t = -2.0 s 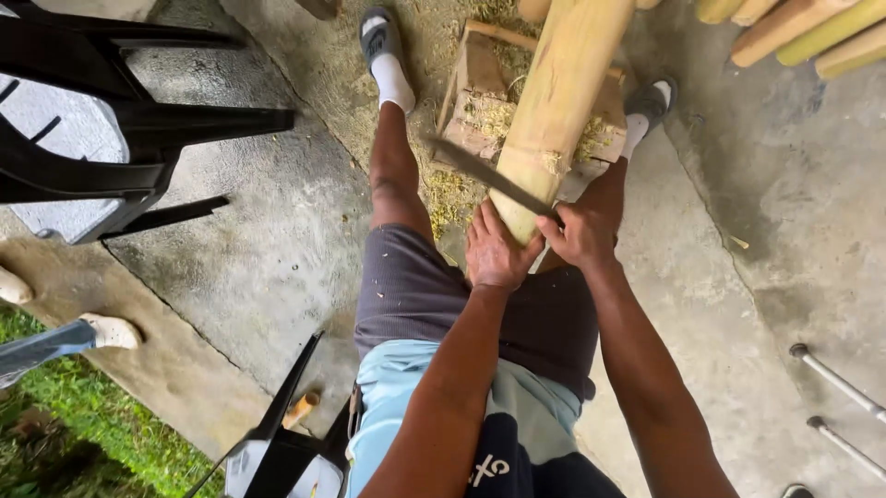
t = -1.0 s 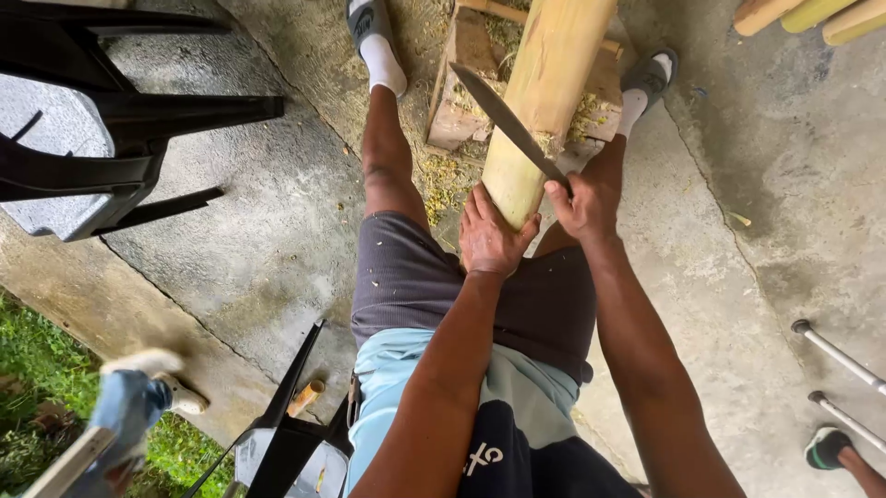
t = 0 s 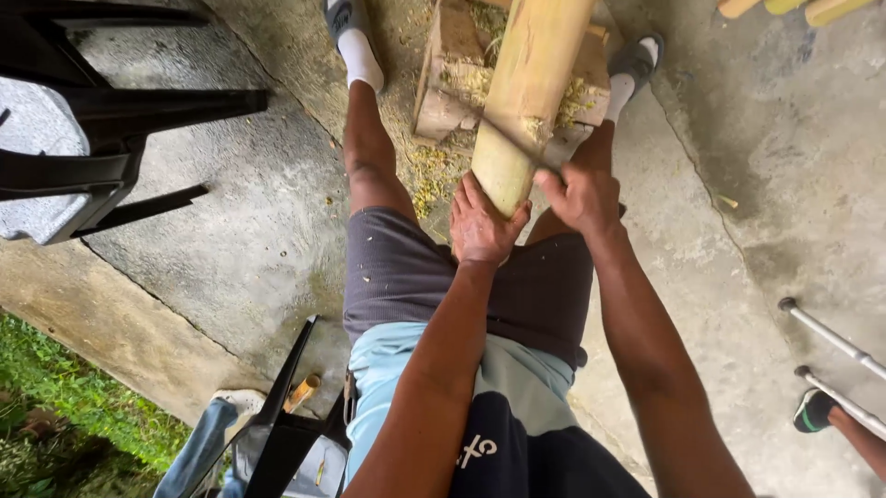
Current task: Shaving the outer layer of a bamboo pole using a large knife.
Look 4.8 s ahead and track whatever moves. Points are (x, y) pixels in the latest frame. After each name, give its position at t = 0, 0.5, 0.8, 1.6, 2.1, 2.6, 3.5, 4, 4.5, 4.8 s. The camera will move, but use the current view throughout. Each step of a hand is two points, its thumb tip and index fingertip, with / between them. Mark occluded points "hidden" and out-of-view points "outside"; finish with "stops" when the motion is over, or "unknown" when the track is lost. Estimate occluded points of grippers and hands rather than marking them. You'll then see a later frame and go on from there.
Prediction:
large steel machete: (507, 134) (504, 116) (501, 106) (499, 108) (511, 121) (482, 152) (545, 25) (518, 92) (500, 111) (497, 114)
thick pale yellow bamboo pole: (530, 94) (530, 90) (533, 92) (533, 94) (534, 97) (534, 84) (538, 80) (531, 82) (536, 70) (534, 77)
right hand: (537, 174)/(564, 191) (536, 171)/(559, 188) (532, 165)/(550, 194) (534, 164)/(560, 182) (543, 173)/(564, 188) (519, 189)/(546, 195) (600, 73)/(623, 102) (577, 93)/(612, 101) (567, 93)/(603, 108) (563, 95)/(598, 110)

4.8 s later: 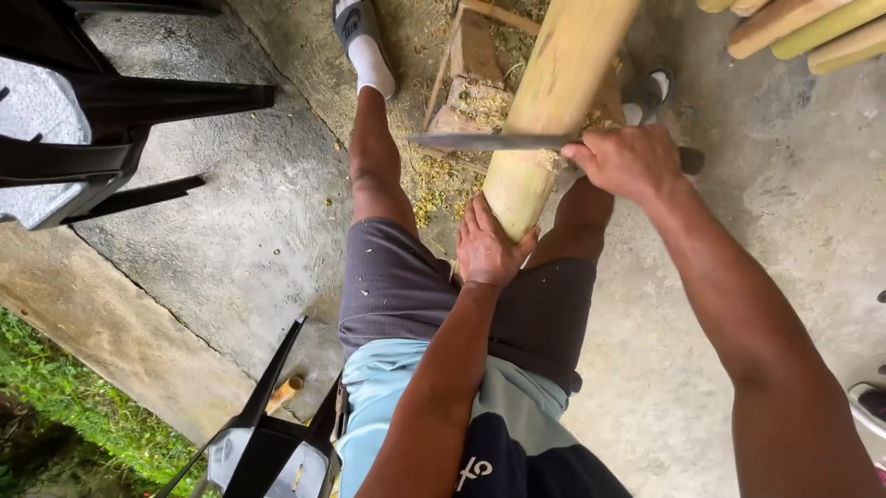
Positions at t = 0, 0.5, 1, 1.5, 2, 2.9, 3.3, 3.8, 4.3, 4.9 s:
large steel machete: (509, 141) (544, 71) (552, 65) (517, 124) (526, 105) (536, 105) (561, 92) (551, 87) (532, 99) (563, 89)
thick pale yellow bamboo pole: (548, 108) (542, 124) (537, 119) (552, 104) (550, 107) (537, 127) (540, 122) (533, 126) (538, 121) (543, 122)
right hand: (576, 130)/(609, 146) (590, 130)/(601, 146) (604, 123)/(627, 146) (582, 141)/(602, 158) (590, 141)/(588, 155) (579, 165)/(579, 170) (569, 163)/(560, 174) (565, 150)/(564, 166) (564, 162)/(557, 175) (578, 152)/(574, 160)

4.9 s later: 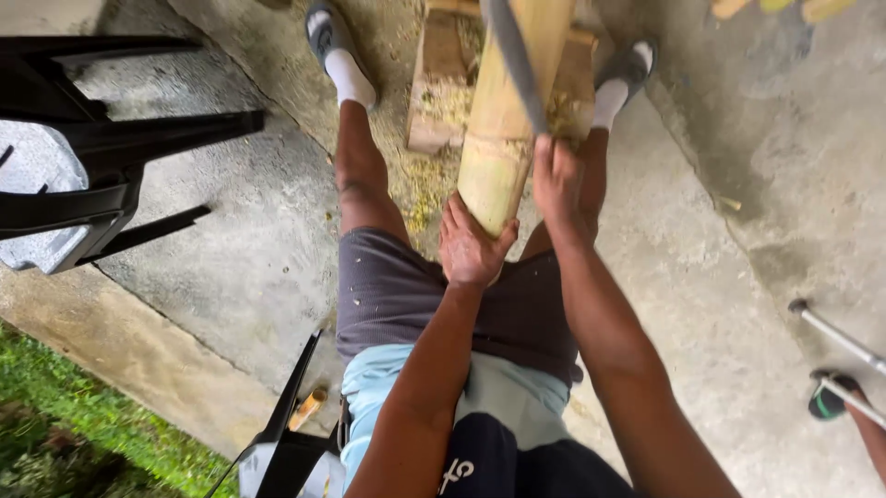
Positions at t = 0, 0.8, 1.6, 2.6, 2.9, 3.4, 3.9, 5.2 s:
large steel machete: (521, 72) (483, 88) (532, 66) (528, 61) (513, 69) (510, 66) (493, 94) (482, 101)
left hand: (516, 224)/(449, 191) (512, 222)/(445, 192) (516, 226)/(450, 193) (514, 228)/(448, 194) (517, 223)/(447, 192) (517, 218)/(448, 191) (470, 160)/(458, 169) (467, 162)/(467, 173)
right hand: (545, 133)/(546, 140) (538, 133)/(543, 155) (546, 130)/(547, 161) (552, 118)/(549, 149) (547, 133)/(556, 154) (537, 138)/(535, 158) (539, 149)/(538, 165) (542, 143)/(546, 165)

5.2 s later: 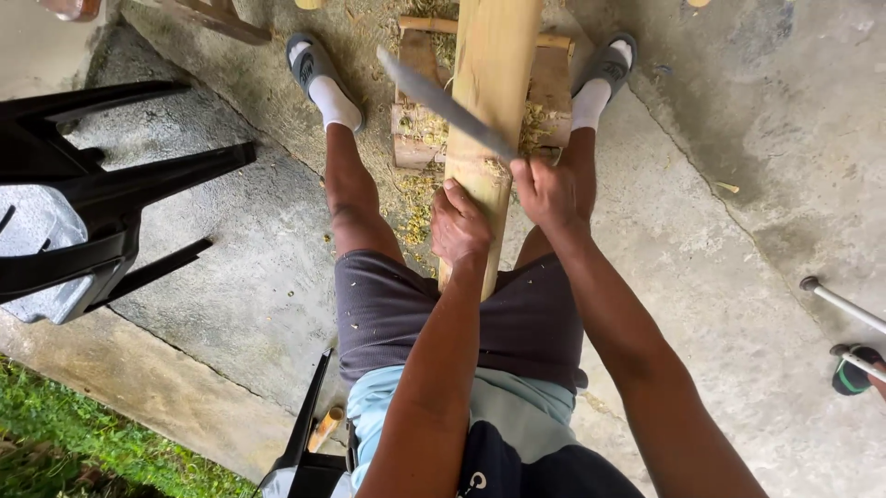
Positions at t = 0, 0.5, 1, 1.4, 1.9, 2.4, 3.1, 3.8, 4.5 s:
large steel machete: (460, 116) (473, 106) (473, 81) (452, 133) (465, 106) (450, 127) (445, 140) (442, 143) (461, 119)
right hand: (523, 152)/(530, 173) (529, 128)/(550, 152) (528, 131)/(542, 153) (520, 155)/(532, 174) (524, 130)/(548, 155) (512, 159)/(535, 177) (502, 164)/(528, 172) (512, 156)/(539, 176) (521, 144)/(542, 163)

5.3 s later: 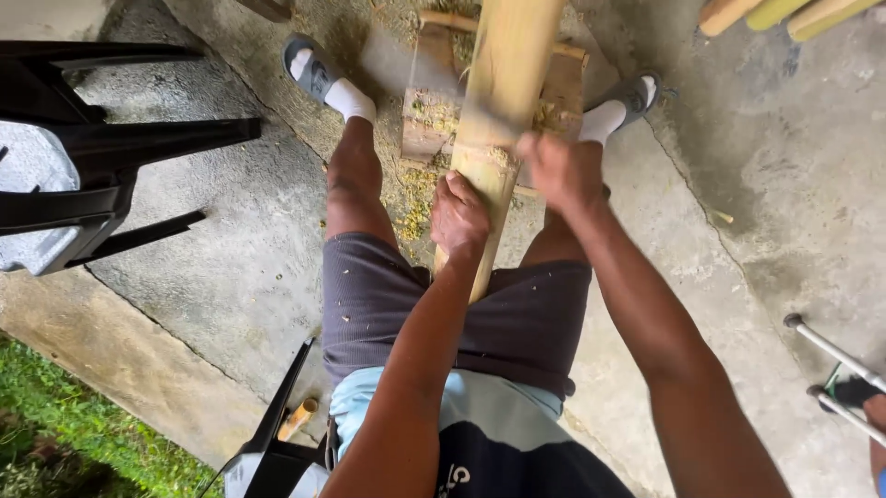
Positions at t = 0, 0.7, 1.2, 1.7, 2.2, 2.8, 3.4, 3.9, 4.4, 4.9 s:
large steel machete: (462, 97) (472, 110) (511, 51) (463, 123) (522, 69) (530, 72) (505, 85) (480, 122) (513, 84) (475, 125)
right hand: (522, 140)/(536, 158) (522, 157)/(537, 174) (558, 113)/(565, 132) (530, 152)/(560, 172) (561, 134)/(562, 160) (563, 122)/(566, 147) (559, 135)/(559, 161) (532, 163)/(543, 174) (553, 139)/(555, 155) (532, 165)/(544, 176)

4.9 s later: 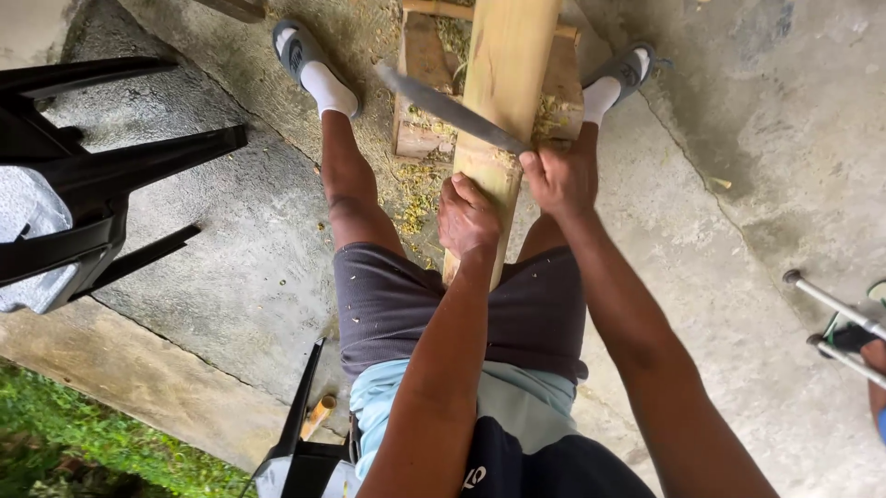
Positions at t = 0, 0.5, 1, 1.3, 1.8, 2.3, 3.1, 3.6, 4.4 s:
large steel machete: (465, 119) (512, 79) (473, 112) (547, 69) (571, 51) (558, 66) (519, 82) (511, 90) (472, 121)
thick pale yellow bamboo pole: (496, 122) (502, 125) (494, 124) (497, 125) (498, 109) (495, 119) (499, 146) (501, 151) (502, 141)
left hand: (457, 174)/(458, 179) (465, 182)/(465, 186) (458, 179)/(459, 185) (460, 176)/(456, 178) (459, 166)/(450, 169) (454, 171)/(452, 175) (464, 207)/(453, 205) (467, 202)/(462, 197) (467, 198)/(462, 196)
right hand: (527, 155)/(538, 165) (545, 145)/(549, 170) (525, 163)/(531, 179) (540, 144)/(531, 152) (539, 137)/(530, 140) (529, 147)/(525, 169) (548, 155)/(550, 168) (541, 133)/(551, 155) (525, 172)/(540, 185)

